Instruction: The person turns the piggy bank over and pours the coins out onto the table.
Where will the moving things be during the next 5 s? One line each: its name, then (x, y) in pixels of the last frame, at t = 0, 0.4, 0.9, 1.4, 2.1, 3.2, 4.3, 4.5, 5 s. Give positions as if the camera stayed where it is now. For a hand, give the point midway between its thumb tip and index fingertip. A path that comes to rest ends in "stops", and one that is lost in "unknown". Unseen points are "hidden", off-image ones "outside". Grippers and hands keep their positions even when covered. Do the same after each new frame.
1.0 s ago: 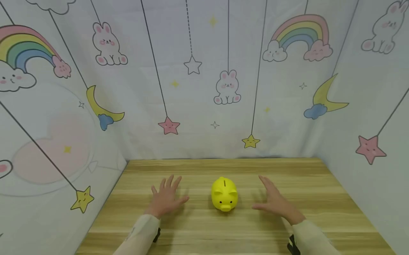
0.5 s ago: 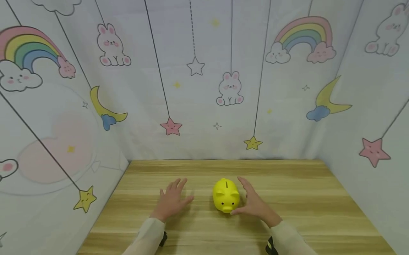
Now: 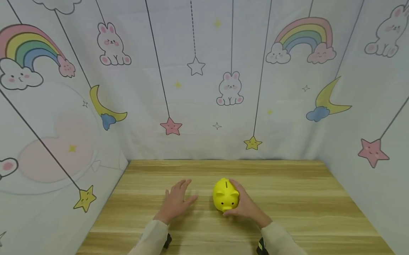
yellow piggy bank: (226, 195) (225, 194) (226, 187) (228, 184) (229, 188) stops
left hand: (191, 186) (195, 187) (202, 187) (211, 187) (217, 187) stops
right hand: (223, 194) (221, 192) (226, 182) (231, 180) (231, 185) (232, 185) (235, 185) stops

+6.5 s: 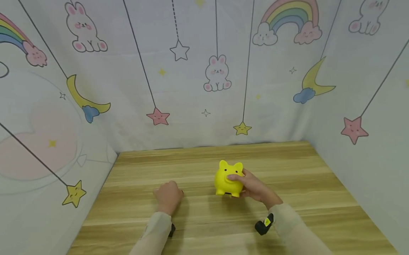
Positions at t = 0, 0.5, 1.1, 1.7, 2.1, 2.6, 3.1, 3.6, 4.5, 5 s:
yellow piggy bank: (229, 179) (225, 182) (223, 186) (225, 184) (226, 184) (228, 191) (226, 189) (226, 182) (230, 191) (230, 187)
round black stopper: (189, 188) (179, 194) stops
left hand: (175, 191) (209, 176) (215, 177) (216, 180) (216, 182) (218, 184) (218, 180) (217, 180) (217, 187) (217, 181)
right hand: (226, 172) (222, 176) (226, 179) (227, 182) (228, 184) (230, 183) (229, 181) (230, 181) (234, 186) (233, 180)

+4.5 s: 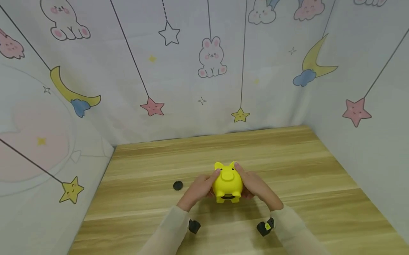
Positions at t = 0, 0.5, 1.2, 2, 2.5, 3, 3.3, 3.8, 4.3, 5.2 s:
yellow piggy bank: (228, 182) (228, 178) (226, 170) (227, 171) (229, 181) (227, 175) (227, 175) (227, 171) (228, 171) (228, 178)

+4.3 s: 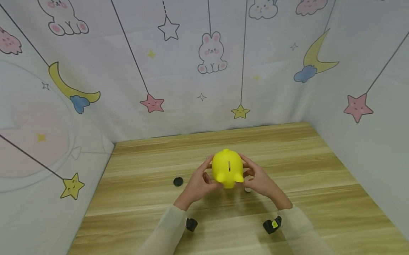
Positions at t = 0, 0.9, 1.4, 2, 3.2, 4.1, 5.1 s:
yellow piggy bank: (228, 168) (228, 175) (226, 176) (226, 174) (226, 167) (227, 177) (227, 174)
right hand: (233, 167) (232, 170) (236, 179) (235, 178) (234, 166) (233, 172) (233, 172)

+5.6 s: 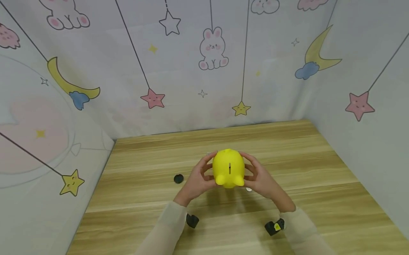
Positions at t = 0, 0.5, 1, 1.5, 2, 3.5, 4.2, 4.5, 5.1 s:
yellow piggy bank: (229, 168) (229, 169) (229, 173) (228, 177) (229, 171) (229, 171) (229, 173) (230, 169) (231, 165)

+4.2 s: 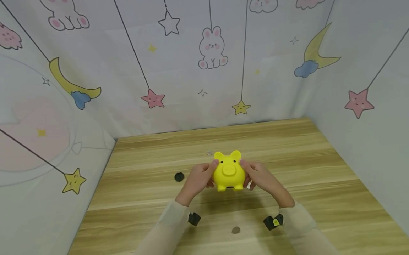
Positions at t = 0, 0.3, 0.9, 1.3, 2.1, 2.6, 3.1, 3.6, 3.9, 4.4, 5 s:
yellow piggy bank: (229, 171) (230, 167) (231, 163) (230, 164) (229, 172) (231, 165) (230, 161) (228, 172) (229, 177) (229, 165) (229, 162)

